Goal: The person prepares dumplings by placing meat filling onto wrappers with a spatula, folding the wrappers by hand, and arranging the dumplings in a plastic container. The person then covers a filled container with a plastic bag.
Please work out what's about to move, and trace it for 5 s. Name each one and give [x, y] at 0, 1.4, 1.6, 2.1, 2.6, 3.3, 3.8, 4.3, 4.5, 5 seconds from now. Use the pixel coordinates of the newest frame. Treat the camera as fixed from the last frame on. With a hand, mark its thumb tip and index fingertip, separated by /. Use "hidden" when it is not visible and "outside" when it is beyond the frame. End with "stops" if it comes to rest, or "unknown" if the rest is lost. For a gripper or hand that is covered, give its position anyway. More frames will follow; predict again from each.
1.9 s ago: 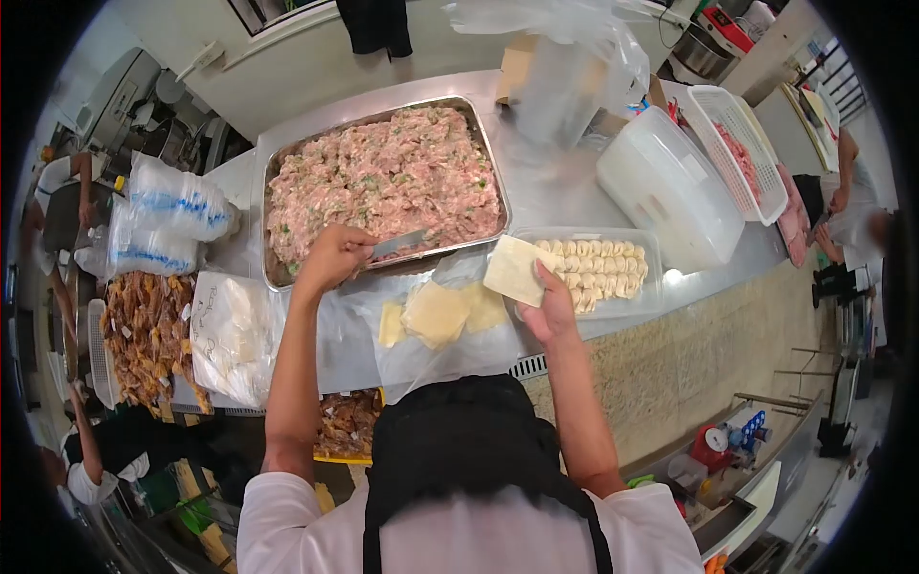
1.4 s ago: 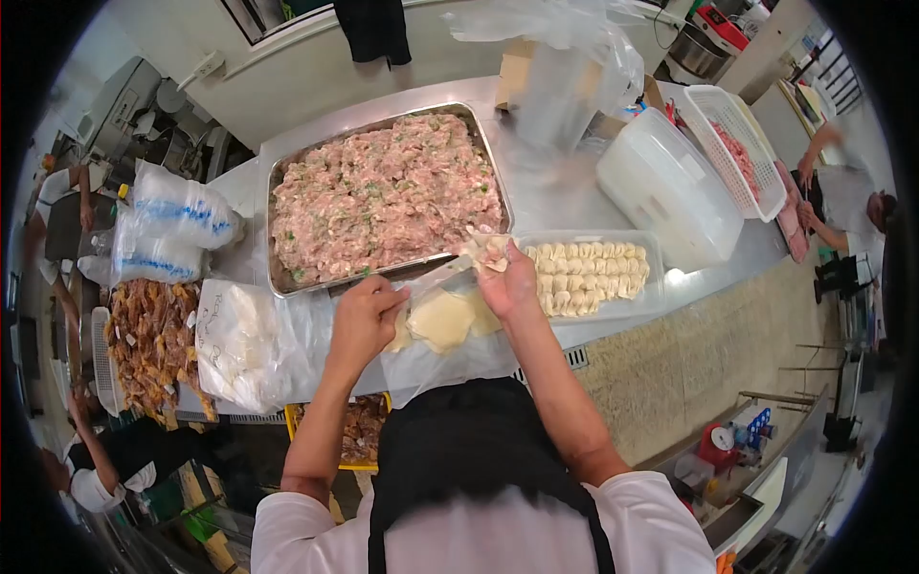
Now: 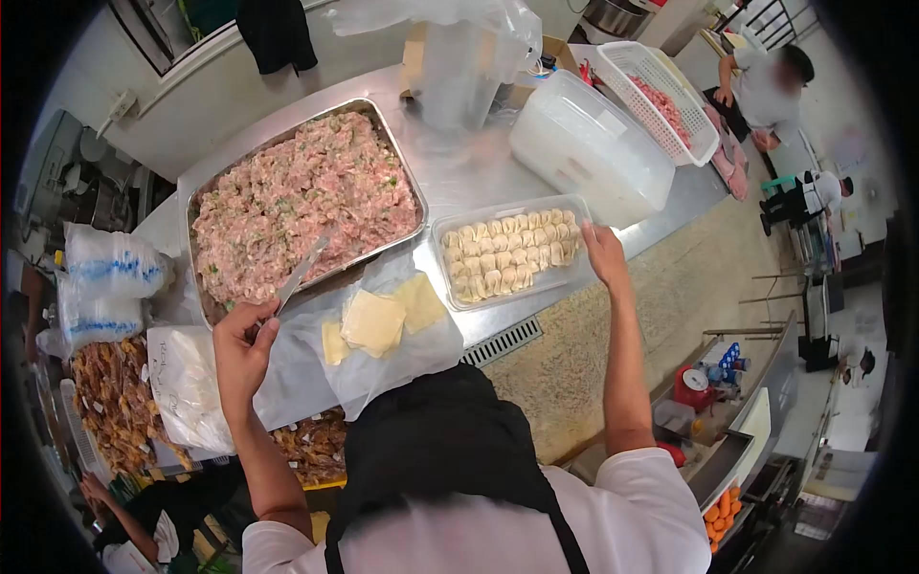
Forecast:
metal spatula: [299, 273] [279, 316] [279, 312] [332, 288] [326, 282] [340, 261] [340, 256] [354, 258] [355, 271] [368, 276]
dumpling wrapper: [375, 320] [350, 324] [349, 326] [360, 326] [372, 320] [442, 278] [441, 272] [388, 246] [409, 238] [404, 242]
left hand: [275, 325]/[275, 302] [279, 347]/[273, 327] [275, 345]/[271, 326] [360, 331]/[347, 324] [363, 326]/[345, 320] [319, 269]/[321, 270] [318, 270]/[333, 258] [334, 288]/[341, 268] [327, 307]/[334, 290] [350, 307]/[357, 291]
right hand: [583, 227]/[584, 232] [374, 337]/[370, 327] [379, 341]/[377, 338] [371, 315]/[372, 315] [394, 301]/[391, 304] [468, 256]/[436, 245] [474, 249]/[441, 241] [420, 222]/[389, 219] [432, 221]/[408, 213] [422, 230]/[401, 215]

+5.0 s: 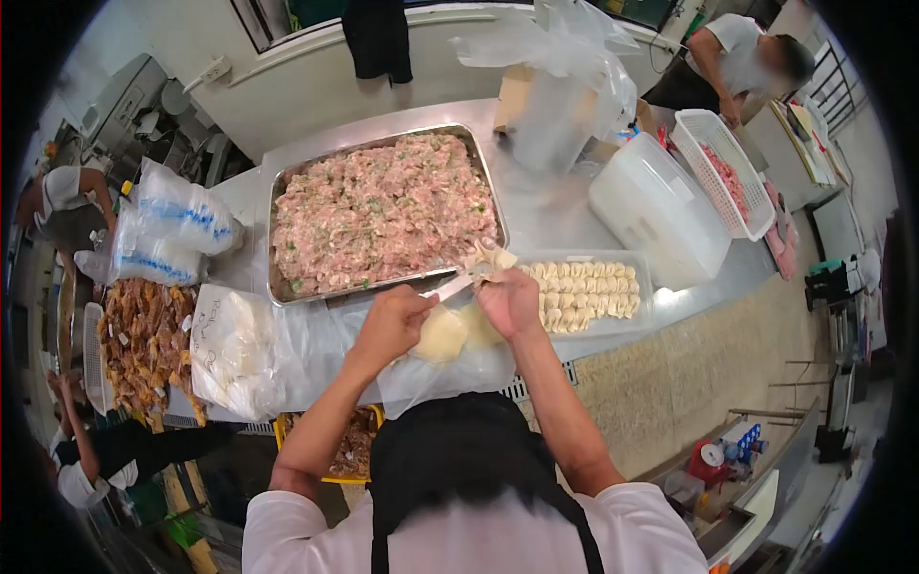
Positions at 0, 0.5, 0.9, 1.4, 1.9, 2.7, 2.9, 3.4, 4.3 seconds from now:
metal spatula: [451, 287] [426, 276] [417, 282] [380, 278] [376, 274] [414, 267] [411, 265] [441, 288] [450, 309]
dumpling wrapper: [492, 263] [588, 301] [607, 309] [600, 291] hidden hidden hidden hidden hidden
dumpling wrapper: hidden hidden [438, 329] [438, 329] [417, 323] [524, 301] [513, 291] [495, 269] [490, 294]
left hand: [427, 311]/[438, 298] [388, 316]/[400, 292] [384, 319]/[392, 296] [353, 320]/[358, 295] [356, 301]/[365, 278] [398, 268]/[403, 264] [388, 274]/[407, 264] [403, 319]/[419, 297] [410, 329]/[426, 311]
right hand: [507, 256]/[489, 239] [575, 282]/[569, 285] [605, 313]/[612, 303] [591, 307]/[599, 296] [431, 336]/[434, 329] [546, 288]/[521, 276] [535, 278]/[512, 269] [514, 259]/[495, 248] [482, 291]/[483, 278]

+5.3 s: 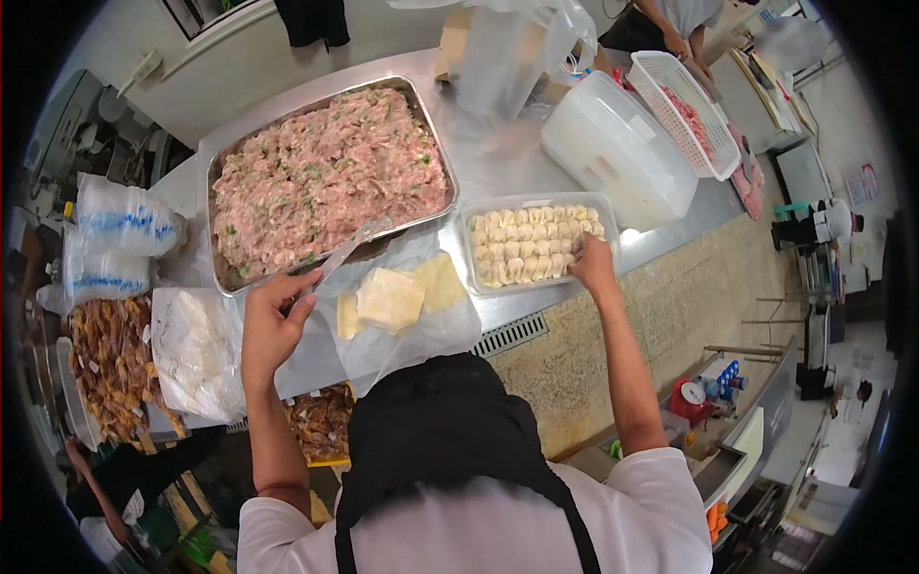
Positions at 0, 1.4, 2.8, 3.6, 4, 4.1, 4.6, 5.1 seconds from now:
metal spatula: [339, 257] [359, 208] [380, 226] [395, 248] [400, 237] [415, 258] [352, 237] [343, 245]
dumpling wrapper: [391, 298] [476, 266] [462, 223] [441, 214] [438, 199] [443, 232] [600, 244] [590, 246]
left hand: [312, 300]/[316, 272] [341, 223]/[345, 219] [348, 235]/[364, 227] [368, 276]/[378, 260] [372, 272]/[382, 252] [382, 288]/[396, 271] [323, 280]/[329, 253] [318, 287]/[321, 261]
right hand: [575, 264]/[580, 246] [492, 247]/[462, 245] [486, 212]/[466, 203] [460, 197]/[438, 187] [437, 236]/[435, 197] [426, 239]/[429, 218] [604, 227]/[600, 240] [586, 260]/[591, 247]

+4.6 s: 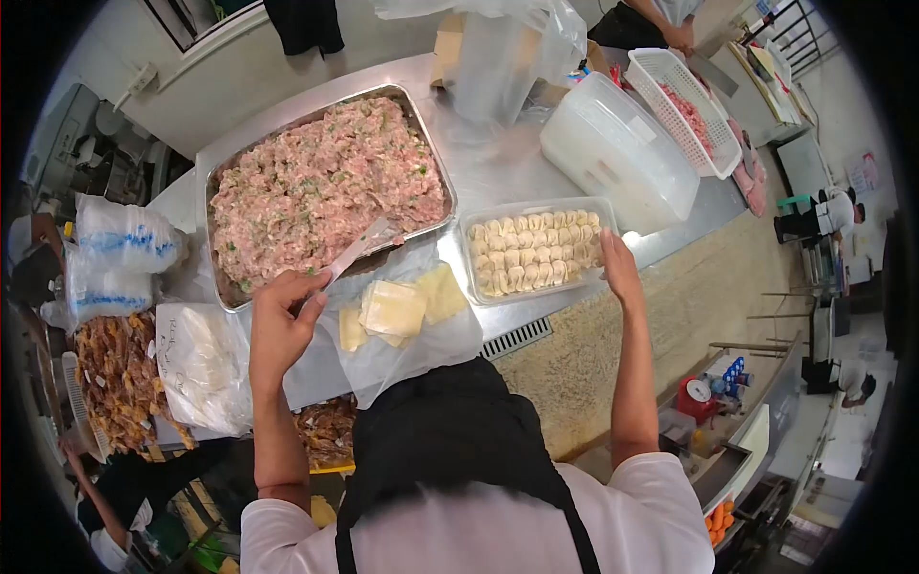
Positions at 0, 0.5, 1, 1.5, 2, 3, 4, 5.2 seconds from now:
metal spatula: [349, 255] [340, 264] [314, 275] [310, 288] [383, 235] [405, 277] [356, 254] [332, 267]
dumpling wrapper: [393, 309] [393, 309] [393, 309] [376, 307] [461, 284] [455, 241] [593, 242] hidden
dumpling wrapper: hidden hidden hidden hidden hidden hidden [398, 310] [379, 312]
left hand: [322, 299]/[327, 273] [317, 306]/[319, 280] [299, 315]/[300, 290] [299, 320]/[302, 300] [362, 240]/[365, 236] [375, 308]/[385, 291] [325, 306]/[329, 280] [318, 311]/[314, 283]
right hand: [604, 233]/[600, 247] [588, 266]/[593, 253] [489, 280]/[488, 264] [383, 309]/[389, 304] [487, 256]/[452, 252] [477, 222]/[450, 212] [584, 229]/[576, 243] [401, 330]/[397, 313]

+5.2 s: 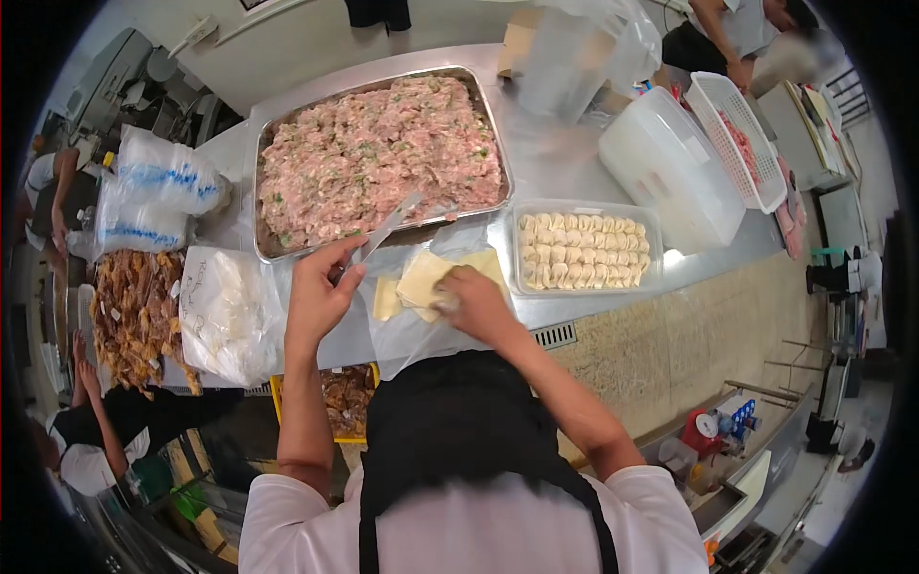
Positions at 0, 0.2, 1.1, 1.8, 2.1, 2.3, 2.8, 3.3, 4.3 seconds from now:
metal spatula: [385, 228] [365, 238] [398, 212] [408, 212] [406, 224] [417, 232] [415, 243] [404, 242] [355, 189]
dumpling wrapper: [427, 280] [413, 280] [419, 278] [419, 277] [419, 280] [426, 286] [437, 280] [460, 273] [515, 216]
left hand: [362, 270]/[364, 242] [347, 279]/[346, 251] [363, 222]/[364, 222] [385, 224]/[396, 231] [413, 256]/[406, 245] [434, 267]/[424, 252] [431, 279]/[422, 263] [421, 277]/[411, 263] [373, 213]/[370, 215]
right hand: [441, 305]/[440, 287] [418, 296]/[422, 286] [427, 297]/[426, 293] [435, 285]/[434, 282] [440, 273]/[442, 270] [439, 276]/[441, 273] [458, 276]/[459, 274] [475, 266]/[474, 264] [523, 205]/[512, 204]

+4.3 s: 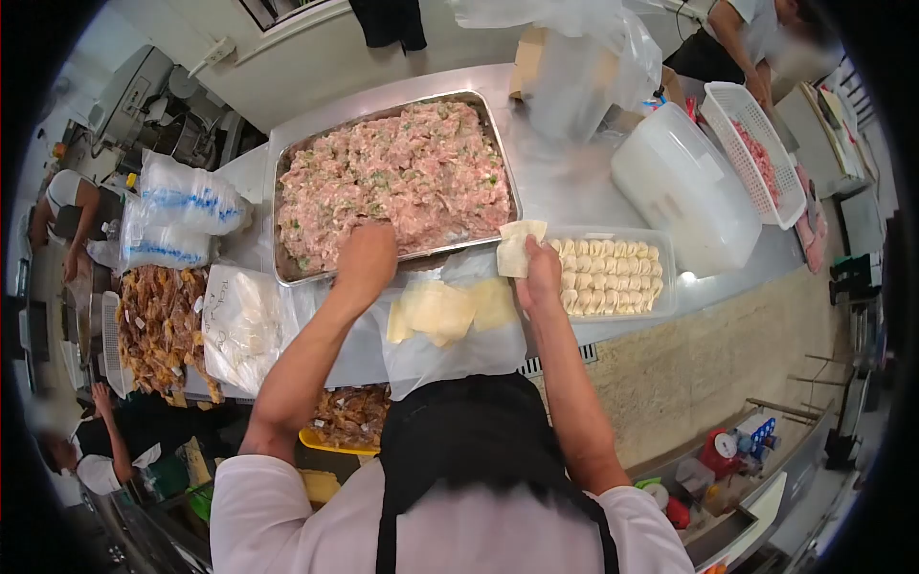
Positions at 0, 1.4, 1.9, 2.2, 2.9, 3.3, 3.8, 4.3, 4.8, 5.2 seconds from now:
metal spatula: [365, 220] hidden hidden hidden [423, 193] [436, 165] [449, 136] [431, 162] [410, 193] [393, 219]
dumpling wrapper: [518, 247] [519, 255] [518, 254] [519, 253] [519, 254] [518, 253] [518, 253] [519, 253] [525, 258] [548, 278]
left hand: [382, 243]/[380, 245] [386, 234]/[381, 235] [379, 189]/[378, 192] [414, 231]/[410, 232] [405, 194]/[398, 200] [444, 207]/[438, 208] [459, 149]/[459, 150] [415, 160]/[421, 163] [415, 192]/[412, 192] [367, 214]/[366, 213]
right hand: [531, 233]/[520, 232] [533, 239]/[521, 233] [531, 240]/[520, 234] [530, 239]/[519, 234] [531, 241]/[519, 235] [532, 239]/[518, 234] [534, 239]/[520, 234] [535, 242]/[520, 237] [541, 244]/[528, 238] [567, 268]/[549, 258]

